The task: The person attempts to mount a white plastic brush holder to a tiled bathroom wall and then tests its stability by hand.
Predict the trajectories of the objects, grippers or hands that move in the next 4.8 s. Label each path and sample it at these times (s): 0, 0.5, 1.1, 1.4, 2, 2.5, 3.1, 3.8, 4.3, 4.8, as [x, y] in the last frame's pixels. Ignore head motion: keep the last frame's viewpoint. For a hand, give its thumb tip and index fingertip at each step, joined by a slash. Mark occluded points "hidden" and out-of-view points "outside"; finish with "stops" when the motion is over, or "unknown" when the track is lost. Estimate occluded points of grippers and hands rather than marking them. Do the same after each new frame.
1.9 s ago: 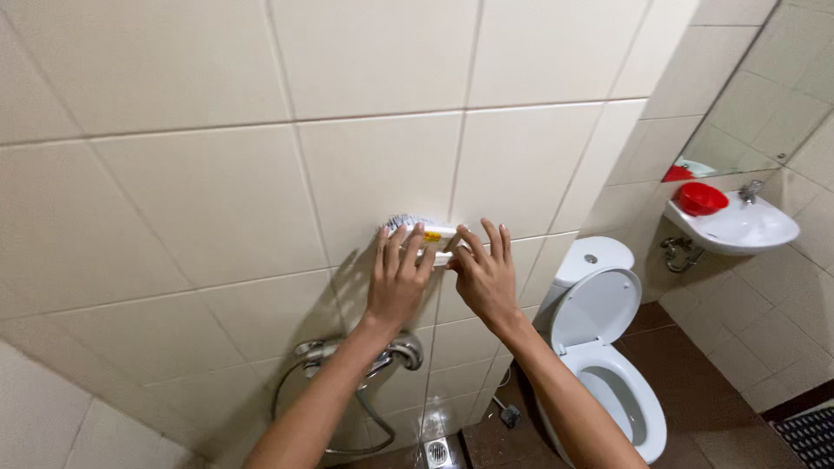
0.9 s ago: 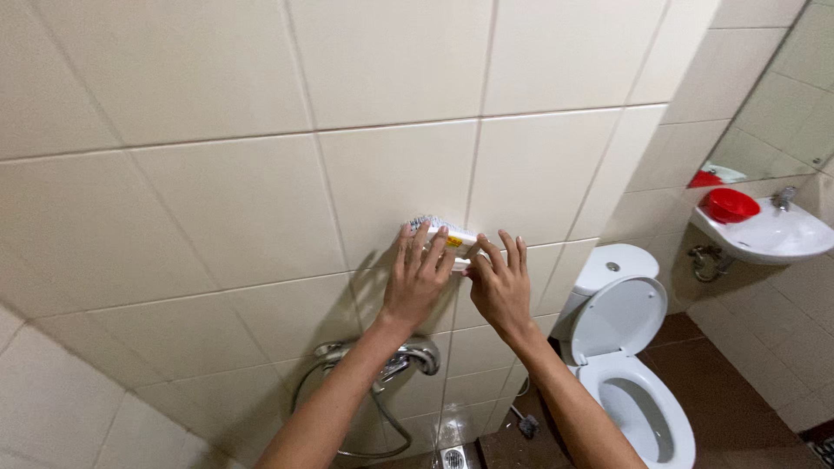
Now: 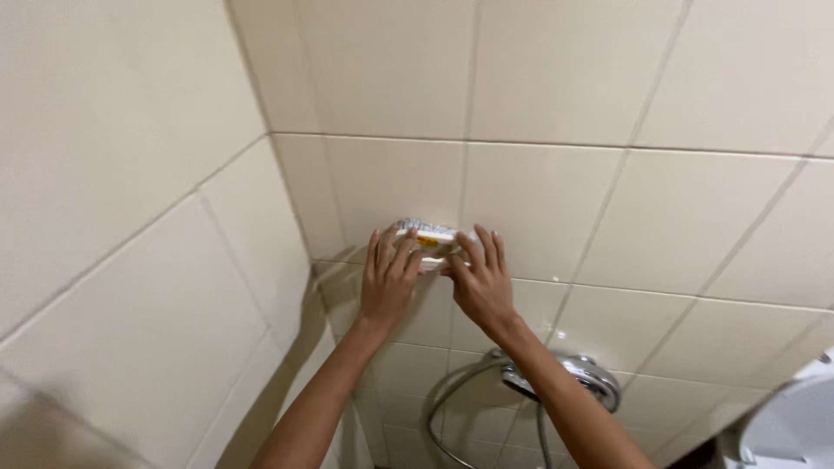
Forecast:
white plastic scrub brush with yellow label: [425, 244] [372, 265] [355, 224] [373, 207] [507, 188] [615, 191] [570, 181] [428, 156] [377, 161] [420, 161]
left hand: [418, 266]/[415, 251] [365, 287]/[360, 276] [341, 250]/[338, 230] [364, 227]/[361, 211] [501, 212]/[503, 195] [609, 217]/[614, 196] [549, 200]/[562, 186] [419, 178]/[417, 156] [364, 185]/[363, 160] [406, 185]/[409, 162]
right hand: [444, 268]/[451, 257] [391, 292]/[396, 274] [374, 248]/[377, 222] [397, 231]/[404, 211] [535, 217]/[541, 195] [651, 219]/[657, 206] [599, 212]/[602, 203] [455, 182]/[460, 158] [398, 191]/[405, 161] [447, 189]/[455, 166]

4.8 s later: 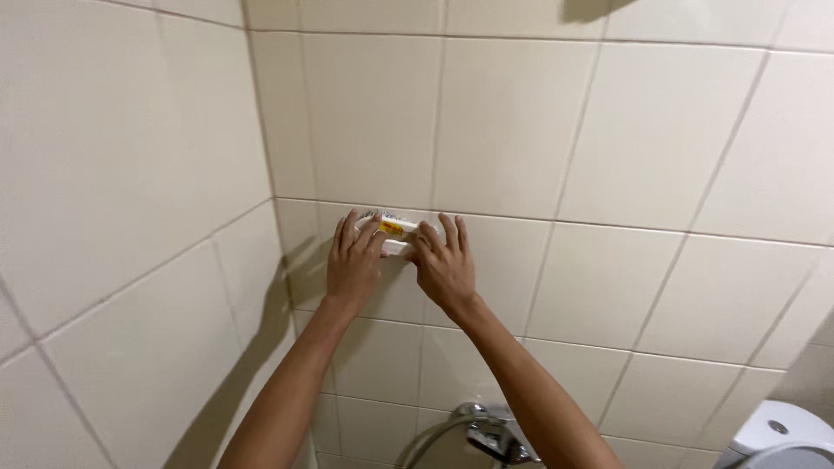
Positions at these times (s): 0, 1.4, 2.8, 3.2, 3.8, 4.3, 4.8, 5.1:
white plastic scrub brush with yellow label: [390, 233] [596, 269] [425, 234] [386, 234] [422, 236] [493, 234] [550, 242] [587, 245]
left hand: [378, 251]/[381, 234] [588, 287]/[594, 267] [420, 249]/[417, 236] [381, 250]/[378, 235] [419, 254]/[413, 237] [491, 251]/[483, 236] [551, 261]/[543, 241] [588, 265]/[584, 245]
right hand: [410, 256]/[417, 239] [622, 294]/[626, 291] [444, 255]/[448, 235] [409, 254]/[412, 237] [443, 256]/[448, 234] [515, 256]/[525, 241] [575, 261]/[585, 254] [618, 265]/[624, 259]

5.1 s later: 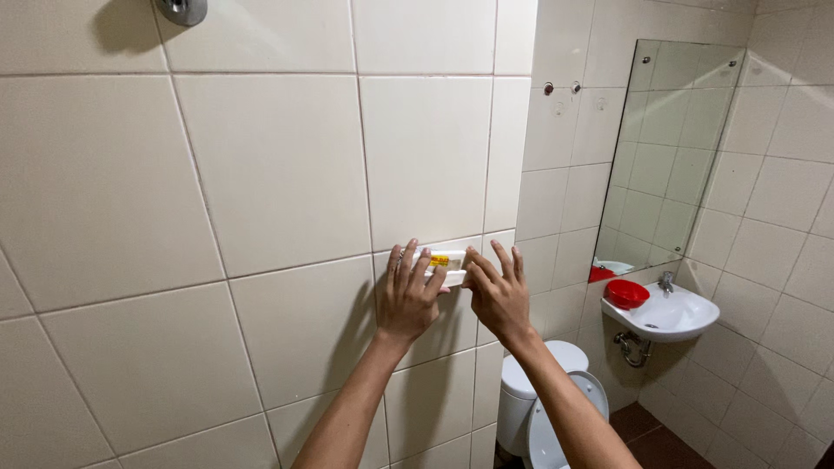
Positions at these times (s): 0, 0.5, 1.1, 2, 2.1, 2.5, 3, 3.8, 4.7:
white plastic scrub brush with yellow label: [440, 267] [420, 267] [362, 269] [182, 320] [181, 327] [223, 314] [324, 281] [452, 258] [467, 261]
left hand: [447, 285]/[439, 268] [422, 285]/[416, 272] [368, 288]/[355, 274] [168, 351]/[166, 327] [173, 351]/[164, 328] [221, 338]/[210, 321] [326, 304]/[315, 286] [454, 275]/[449, 260] [454, 275]/[469, 263]
right hand: [467, 277]/[471, 271] [447, 281]/[449, 277] [390, 283]/[395, 273] [223, 340]/[217, 313] [219, 342]/[213, 316] [261, 329]/[258, 308] [358, 297]/[359, 279] [482, 269]/[483, 266] [498, 278]/[500, 274]

